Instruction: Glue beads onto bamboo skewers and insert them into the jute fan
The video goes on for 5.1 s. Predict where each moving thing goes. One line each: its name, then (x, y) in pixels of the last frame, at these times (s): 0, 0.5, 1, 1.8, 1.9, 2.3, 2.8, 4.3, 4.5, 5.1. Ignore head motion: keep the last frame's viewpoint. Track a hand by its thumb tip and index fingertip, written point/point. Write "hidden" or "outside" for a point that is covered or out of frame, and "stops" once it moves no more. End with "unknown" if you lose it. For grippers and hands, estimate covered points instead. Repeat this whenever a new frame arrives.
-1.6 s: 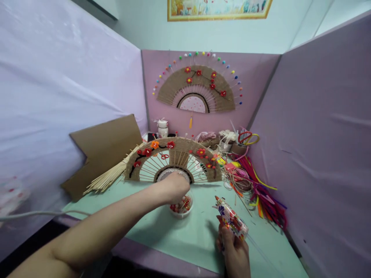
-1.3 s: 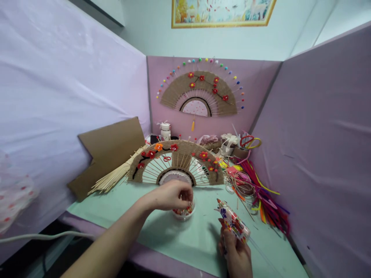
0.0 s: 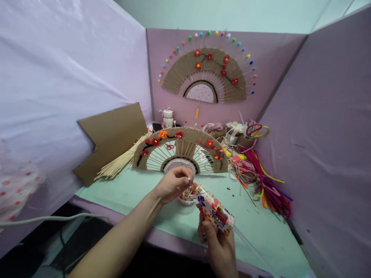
floral-patterned glue gun: hidden (212, 207) (220, 205) (237, 204) stops
white pearl bead: (190, 181) (194, 181) (192, 148) hidden hidden hidden hidden hidden hidden hidden
left hand: (192, 181)/(187, 180) (193, 177)/(189, 176) (190, 150)/(188, 148) (201, 122)/(203, 122) (201, 123)/(202, 123) (200, 123)/(200, 125) (197, 126)/(200, 126) stops

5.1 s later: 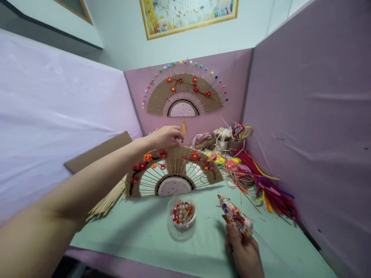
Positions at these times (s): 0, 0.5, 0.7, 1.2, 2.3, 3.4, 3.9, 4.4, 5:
floral-patterned glue gun: (235, 216) (235, 216) (236, 216) (238, 219) (214, 230) (212, 227) stops
white pearl bead: hidden hidden hidden (183, 182) (182, 200) (186, 201) stops
left hand: (180, 144)/(183, 142) (182, 136)/(182, 136) (176, 126)/(180, 128) (180, 183)/(181, 179) (181, 200)/(181, 202) (185, 198)/(188, 205) (186, 200)/(189, 206) stops
right hand: (227, 221)/(230, 240) (226, 221)/(229, 238) (227, 222)/(226, 236) (227, 227)/(223, 221) (202, 244)/(201, 237) (203, 239)/(199, 235) (204, 238)/(200, 240) (204, 238)/(200, 246) (207, 237)/(202, 248)

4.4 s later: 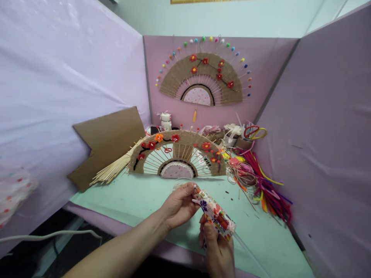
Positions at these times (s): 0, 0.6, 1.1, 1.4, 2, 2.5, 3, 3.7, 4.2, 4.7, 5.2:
floral-patterned glue gun: (215, 212) (217, 213) (221, 214) (237, 228) (248, 217) stops
white pearl bead: (195, 186) (196, 186) (197, 188) (195, 185) (198, 124) (196, 127) (195, 129) stops
left hand: (196, 185)/(196, 190) (198, 186)/(197, 191) (199, 186)/(196, 193) (200, 183)/(194, 189) (214, 125)/(206, 122) (208, 130)/(203, 127) (207, 131)/(203, 129) (205, 131)/(201, 129) stops
right hand: (208, 221)/(199, 226) (211, 221)/(201, 229) (213, 221)/(203, 219) (227, 233)/(213, 221) (242, 218)/(227, 213) stops

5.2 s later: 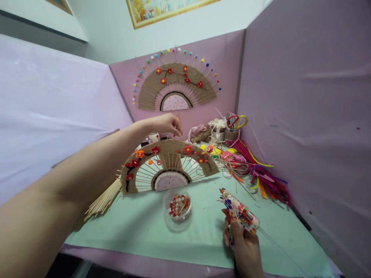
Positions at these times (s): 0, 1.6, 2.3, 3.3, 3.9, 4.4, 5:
floral-patterned glue gun: (239, 212) (238, 204) (231, 211) stops
white pearl bead: (181, 136) (173, 135) stops
left hand: (180, 136)/(179, 135) (168, 178)/(173, 178) (164, 172)/(169, 171) (161, 174)/(163, 169) (164, 174)/(166, 166) stops
right hand: (232, 216)/(222, 212) (231, 211)/(232, 206) (199, 158)/(201, 157) (182, 136)/(182, 137) stops

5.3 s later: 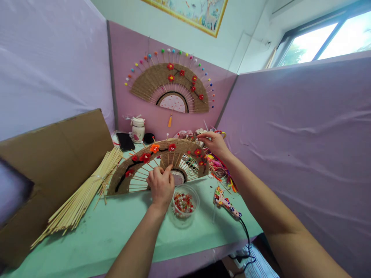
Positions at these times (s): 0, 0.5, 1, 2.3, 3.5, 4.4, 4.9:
floral-patterned glue gun: (225, 203) (225, 203) (225, 203) (246, 194) (240, 195) (238, 195) (234, 200)
left hand: (169, 173)/(171, 165) (169, 173)/(170, 165) (167, 170)/(168, 163) (187, 184)/(189, 180) (188, 200)/(188, 206) (202, 183)/(196, 181) (201, 179)/(193, 176)
right hand: (199, 138)/(196, 138) (209, 140)/(206, 139) (230, 209)/(227, 194) (240, 201)/(233, 201) (234, 202)/(227, 201) (233, 201)/(226, 202) (227, 210)/(214, 205)

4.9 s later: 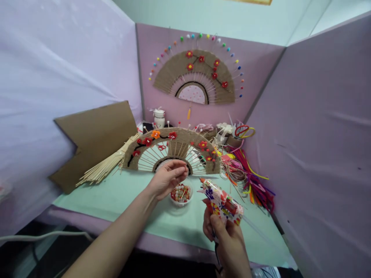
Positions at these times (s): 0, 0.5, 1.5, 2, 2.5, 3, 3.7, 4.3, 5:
floral-patterned glue gun: (222, 202) (211, 200) (211, 199) (203, 202) (199, 206) (205, 206) stops
red bead: (187, 169) (187, 175) (185, 169) (178, 172) (180, 178) (184, 183) stops
left hand: (187, 169)/(183, 165) (187, 174)/(184, 174) (185, 169)/(181, 168) (179, 172)/(176, 169) (181, 177)/(177, 178) (185, 182)/(182, 184) stops
right hand: (211, 211)/(203, 202) (199, 212)/(195, 216) (201, 206)/(198, 216) (190, 212)/(186, 210) (192, 217)/(185, 218) (198, 215)/(187, 211) (201, 214)/(189, 214) (202, 215)/(190, 215) (200, 214)/(190, 218)

